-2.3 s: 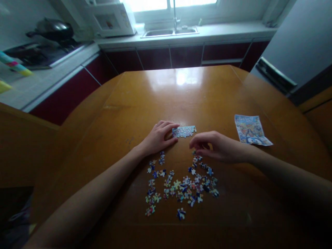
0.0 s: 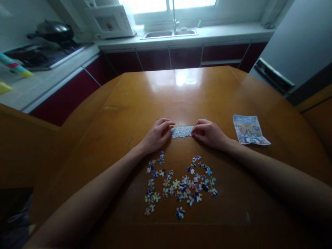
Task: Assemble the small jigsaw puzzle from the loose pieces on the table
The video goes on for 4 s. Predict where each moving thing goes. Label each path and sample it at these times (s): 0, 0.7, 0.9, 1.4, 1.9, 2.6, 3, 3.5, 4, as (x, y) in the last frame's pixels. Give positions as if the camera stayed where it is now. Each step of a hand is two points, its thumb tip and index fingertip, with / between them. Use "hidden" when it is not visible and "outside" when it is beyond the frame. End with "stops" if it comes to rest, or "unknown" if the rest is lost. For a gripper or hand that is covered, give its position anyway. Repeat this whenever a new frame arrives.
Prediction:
right hand: (194, 134)/(193, 136) (193, 133)/(191, 130) stops

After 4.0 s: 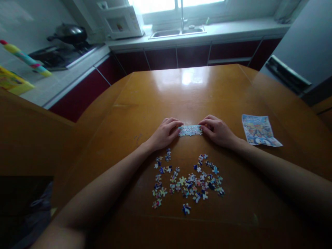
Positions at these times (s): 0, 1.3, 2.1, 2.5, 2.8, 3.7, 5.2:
pale blue jigsaw piece: (219, 180) (219, 180) (192, 146) (182, 134) (181, 138) stops
left hand: (180, 130)/(184, 126) (180, 148)/(183, 144) (223, 183)/(222, 183) (184, 135)/(183, 135) (182, 138)/(182, 138) (182, 140)/(182, 138) (175, 135)/(181, 140)

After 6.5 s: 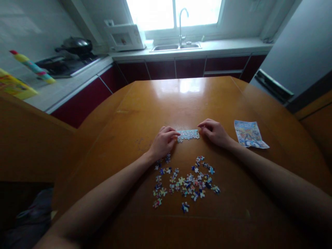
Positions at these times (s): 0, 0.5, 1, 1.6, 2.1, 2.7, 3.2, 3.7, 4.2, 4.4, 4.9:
yellow-green jigsaw piece: (182, 181) (182, 181) (182, 181) (182, 181) (182, 181) (182, 181) (184, 161) (187, 142) (184, 142) (183, 142) (185, 138)
left hand: (175, 137)/(181, 137) (178, 137)/(179, 132) (175, 134)/(178, 131) (170, 133)/(175, 129) (169, 132)/(174, 128) (170, 133)/(175, 130) (170, 133)/(174, 130) (177, 137)/(178, 136) (182, 142)/(181, 140) (182, 143)/(181, 141) (172, 138)/(180, 139)
right hand: (202, 129)/(199, 128) (208, 125)/(204, 123) (181, 168)/(177, 171) (180, 178)/(178, 181) (185, 173)/(185, 178) (191, 169)/(189, 172) (183, 178)/(183, 179) (185, 143)/(185, 141) (185, 141)/(185, 138) (184, 144)/(185, 139) (188, 136)/(188, 136)

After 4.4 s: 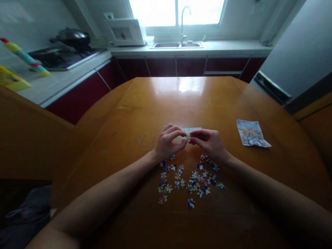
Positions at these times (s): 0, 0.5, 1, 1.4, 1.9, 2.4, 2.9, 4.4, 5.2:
left hand: (187, 140)/(186, 138) (176, 135)/(184, 137) (179, 136)/(185, 140) (180, 137)/(185, 139) (178, 139)/(188, 138) (179, 136)/(186, 134) (183, 139)/(184, 131) (181, 141)/(188, 140) (175, 134)/(181, 130)
right hand: (190, 140)/(190, 135) (192, 133)/(192, 133) (190, 139)/(191, 140) (191, 139)/(190, 140) (199, 129)/(196, 131) (200, 128)/(197, 128) (195, 134)/(193, 130) (202, 127)/(198, 127) (202, 127)/(198, 127)

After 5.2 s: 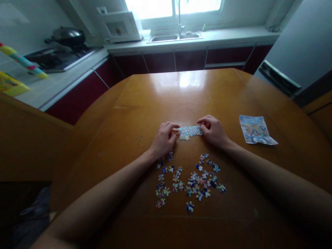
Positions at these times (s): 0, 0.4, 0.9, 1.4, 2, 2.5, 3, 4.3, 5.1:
pink multicolored jigsaw piece: (159, 204) (159, 204) (159, 204) (159, 204) (159, 204) (159, 204) hidden (191, 139) (194, 134)
left hand: (173, 134)/(179, 129) (172, 133)/(178, 129) (172, 133)/(178, 130) (171, 133)/(178, 129) (171, 133)/(178, 129) (171, 131)/(177, 128) (171, 132)/(177, 129) (187, 142)/(187, 136) (181, 136)/(185, 132)
right hand: (201, 125)/(197, 125) (202, 125)/(197, 125) (202, 126)/(198, 125) (202, 126)/(197, 125) (202, 126)/(197, 126) (163, 203)/(163, 203) (155, 214)/(158, 210) (191, 139)/(194, 140) (196, 136)/(194, 137)

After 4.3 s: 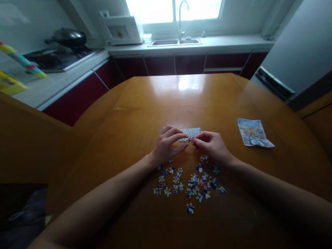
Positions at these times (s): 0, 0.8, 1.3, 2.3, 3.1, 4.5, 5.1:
left hand: (188, 144)/(188, 138) (182, 138)/(186, 134) (179, 140)/(188, 142) (181, 144)/(192, 141) (180, 142)/(190, 138) (174, 134)/(180, 131) (174, 133)/(179, 131)
right hand: (192, 141)/(194, 142) (197, 138)/(195, 139) (194, 140)/(192, 143) (198, 138)/(193, 142) (203, 131)/(196, 135) (204, 131)/(199, 133) (204, 131)/(199, 134)

